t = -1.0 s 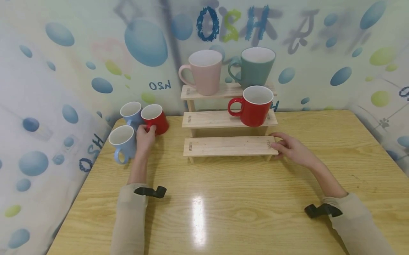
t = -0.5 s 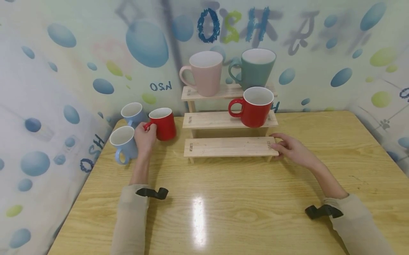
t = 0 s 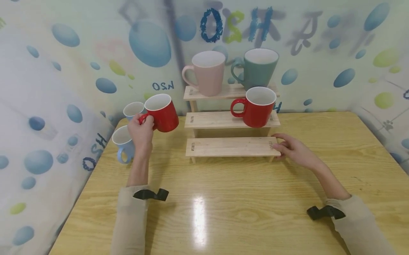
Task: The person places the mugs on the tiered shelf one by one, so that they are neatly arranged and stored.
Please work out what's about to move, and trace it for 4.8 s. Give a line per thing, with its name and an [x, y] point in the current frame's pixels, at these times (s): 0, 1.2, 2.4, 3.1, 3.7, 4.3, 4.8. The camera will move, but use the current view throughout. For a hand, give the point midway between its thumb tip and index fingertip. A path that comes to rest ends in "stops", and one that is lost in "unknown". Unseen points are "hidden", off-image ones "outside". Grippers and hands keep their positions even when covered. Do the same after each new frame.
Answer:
red mug: [162, 113] [196, 118] [210, 109] stops
left hand: [144, 120] [175, 121] [191, 110] [191, 108] [186, 104] [163, 116] [142, 128]

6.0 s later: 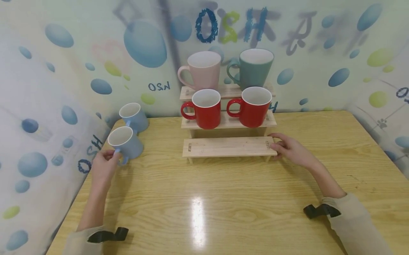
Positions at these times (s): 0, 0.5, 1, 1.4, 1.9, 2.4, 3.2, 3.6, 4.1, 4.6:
light blue mug: [125, 143] [126, 143] [124, 144] [124, 145] [134, 142] [155, 143] [198, 144] [217, 143] [236, 141] [250, 140]
left hand: [112, 153] [119, 156] [110, 156] [106, 156] [114, 154] [133, 154] [173, 151] [193, 148] [212, 145] [227, 143]

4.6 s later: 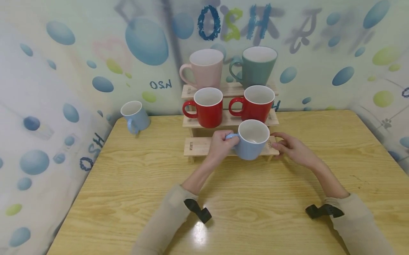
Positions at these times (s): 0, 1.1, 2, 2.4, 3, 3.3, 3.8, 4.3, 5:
left hand: [228, 142] [235, 141] [229, 137] [217, 140] [192, 142] [173, 141] [139, 136] [123, 132] [131, 124]

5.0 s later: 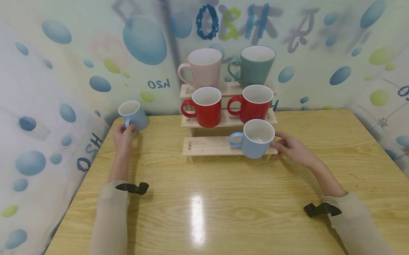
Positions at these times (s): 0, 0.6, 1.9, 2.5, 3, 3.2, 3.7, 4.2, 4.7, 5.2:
light blue mug: [133, 115] [133, 120] [149, 127] [164, 131] [187, 139] [193, 141] [203, 141] [206, 140] stops
left hand: [129, 124] [126, 132] [130, 141] [142, 145] [164, 149] [170, 149] [180, 148] [185, 145] [185, 145] [187, 141]

